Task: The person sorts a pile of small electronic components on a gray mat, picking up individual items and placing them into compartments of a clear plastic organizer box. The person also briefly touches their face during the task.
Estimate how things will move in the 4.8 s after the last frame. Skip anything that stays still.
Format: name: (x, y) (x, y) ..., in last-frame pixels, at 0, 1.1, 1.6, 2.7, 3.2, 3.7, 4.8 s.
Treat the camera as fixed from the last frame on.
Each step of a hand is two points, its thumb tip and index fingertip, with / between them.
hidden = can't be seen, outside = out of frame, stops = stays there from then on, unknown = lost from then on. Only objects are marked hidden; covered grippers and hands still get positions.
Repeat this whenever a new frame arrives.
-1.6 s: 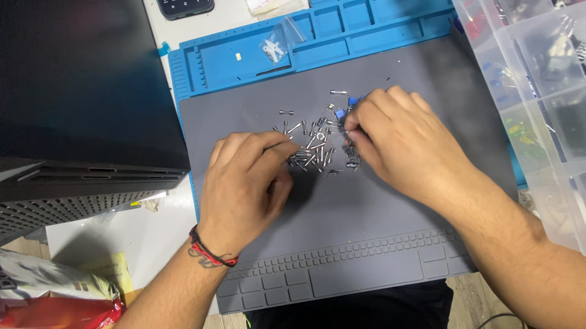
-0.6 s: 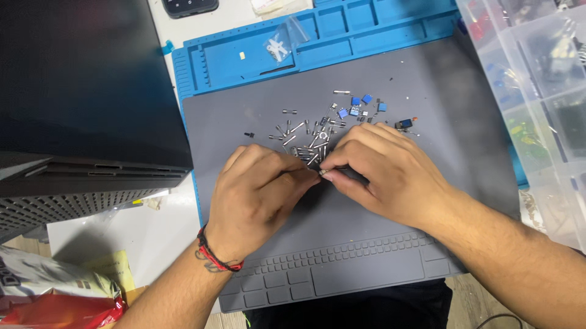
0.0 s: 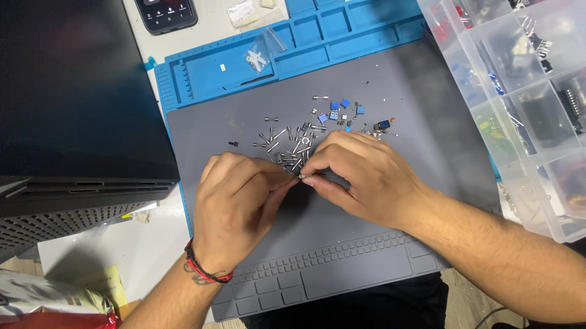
small glass fuse with metal caps: (301, 176) (308, 172) (309, 187) outside outside hidden hidden
left hand: (292, 180)/(284, 190) (294, 183)/(290, 186) (301, 191)/(296, 190) (300, 193)/(300, 188) (300, 193)/(300, 188) (220, 172)/(247, 148) (230, 157)/(246, 141)
right hand: (309, 181)/(308, 177) (312, 181)/(306, 170) (310, 195)/(304, 186) outside outside (456, 255)/(470, 220) (364, 114)/(360, 94)

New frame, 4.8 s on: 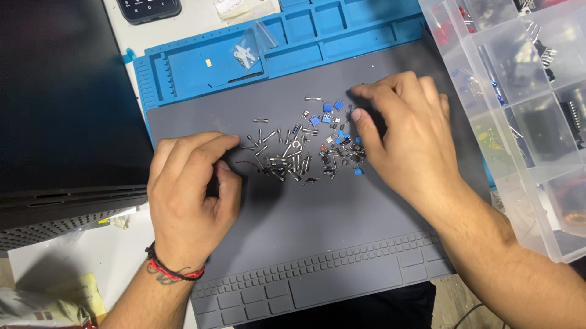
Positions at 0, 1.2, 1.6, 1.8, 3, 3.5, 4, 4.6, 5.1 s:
blue terminal block: (339, 105) (339, 105) (339, 105) (339, 105) (359, 111) hidden hidden hidden hidden
blue terminal block: (327, 108) (327, 108) (327, 108) (327, 108) (327, 108) (371, 96) (379, 90) (366, 100) (313, 194)
blue terminal block: (314, 121) (314, 121) (314, 121) (314, 121) (314, 121) (314, 121) (308, 126) (300, 134) hidden
left hand: (217, 164)/(235, 146) (229, 164)/(233, 136) (242, 166)/(245, 143) (243, 166)/(248, 144) (248, 169)/(253, 146) (310, 161)/(316, 147) (306, 122)/(314, 128) (297, 143)/(307, 133) (268, 205)/(285, 196)
right hand: (360, 118)/(357, 96) (358, 112)/(355, 106) (353, 113)/(342, 102) (343, 119)/(335, 99) (365, 117)/(353, 106) (377, 107)/(368, 101) (385, 101)/(377, 95) (374, 109)/(364, 104) (315, 205)/(303, 194)

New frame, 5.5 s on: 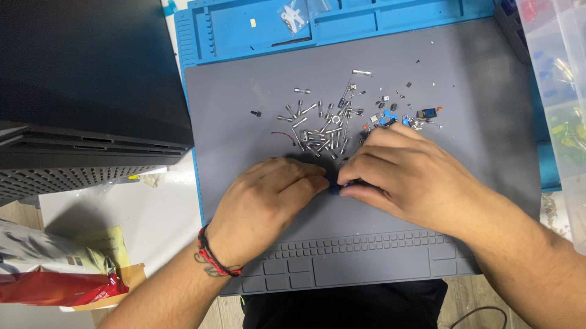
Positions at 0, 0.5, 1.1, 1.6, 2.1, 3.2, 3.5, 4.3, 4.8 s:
small black module with orange tab: (428, 113) (428, 113) (428, 113) (424, 119) (420, 124) (448, 193) outside hidden hidden
blue terminal block: (342, 186) (389, 139) (460, 200) hidden hidden hidden hidden hidden hidden
left hand: (312, 192)/(323, 187) (340, 205)/(344, 192) (319, 203)/(336, 200) (321, 212)/(347, 198) (315, 209)/(335, 200) (313, 211)/(331, 201) (310, 213)/(331, 200) (309, 206)/(334, 199) (338, 207)/(347, 202)
right hand: (342, 198)/(344, 183) (379, 153)/(383, 136) (446, 200)/(456, 197) (445, 134)/(438, 112) (436, 131)/(430, 126) (462, 214)/(452, 196) outside (389, 229)/(387, 224) (354, 209)/(356, 205)

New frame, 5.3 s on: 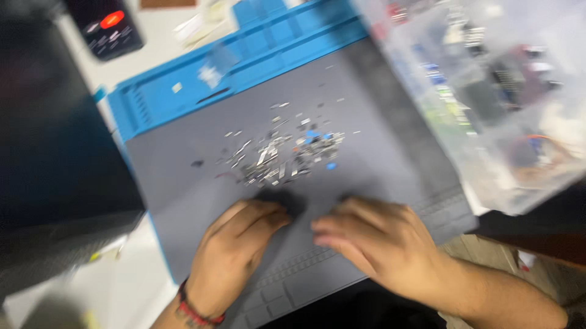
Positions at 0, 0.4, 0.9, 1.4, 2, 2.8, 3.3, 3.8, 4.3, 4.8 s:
left hand: (273, 231)/(290, 224) (273, 226)/(290, 225) (279, 226)/(290, 226) (339, 265)/(349, 246) (351, 236)/(355, 233) (341, 229)/(345, 231) (342, 230)/(346, 233) (320, 208)/(315, 205) (311, 207)/(294, 181) (308, 211)/(299, 184)
right hand: (322, 246)/(321, 229) outside outside (384, 277)/(387, 255) (424, 284)/(418, 272) outside (440, 305)/(425, 280) (329, 216)/(329, 185) (329, 192)/(307, 191) (316, 196)/(304, 195)

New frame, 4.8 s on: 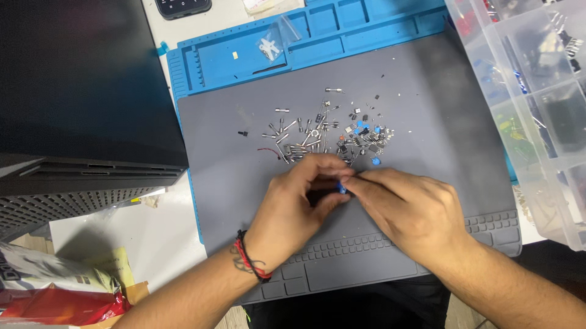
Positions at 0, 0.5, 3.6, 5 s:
blue terminal block: (342, 186) (332, 173) stops
left hand: (346, 202)/(344, 173) (262, 153)/(280, 142) (266, 153)/(277, 140) (319, 119)/(380, 151)
right hand: (360, 188)/(348, 185) (363, 182)/(377, 124) unknown

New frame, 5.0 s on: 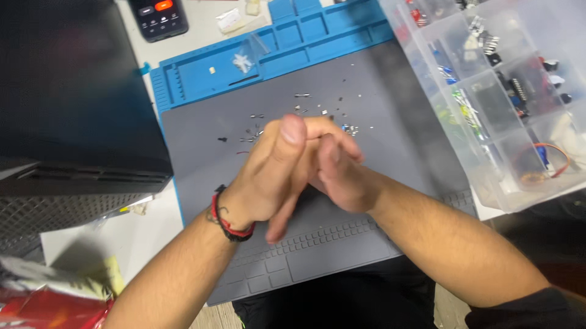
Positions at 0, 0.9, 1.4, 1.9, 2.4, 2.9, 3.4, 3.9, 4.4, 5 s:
left hand: (269, 111)/(334, 140) (346, 171)/(335, 66) (402, 179)/(325, 60) (394, 168)/(353, 83) (363, 148)/(385, 116) (392, 162)/(419, 157) (251, 194)/(249, 159) (241, 155)/(257, 129) (234, 153)/(249, 135) (263, 161)/(263, 155)
right hand: (331, 144)/(276, 233) (310, 124)/(281, 54) (352, 103)/(321, 35) (372, 79)/(322, 37) (290, 108)/(256, 125) (324, 105)/(275, 121) (330, 164)/(322, 132) (302, 137)/(290, 122) (329, 98)/(320, 96) (325, 101)/(320, 96)

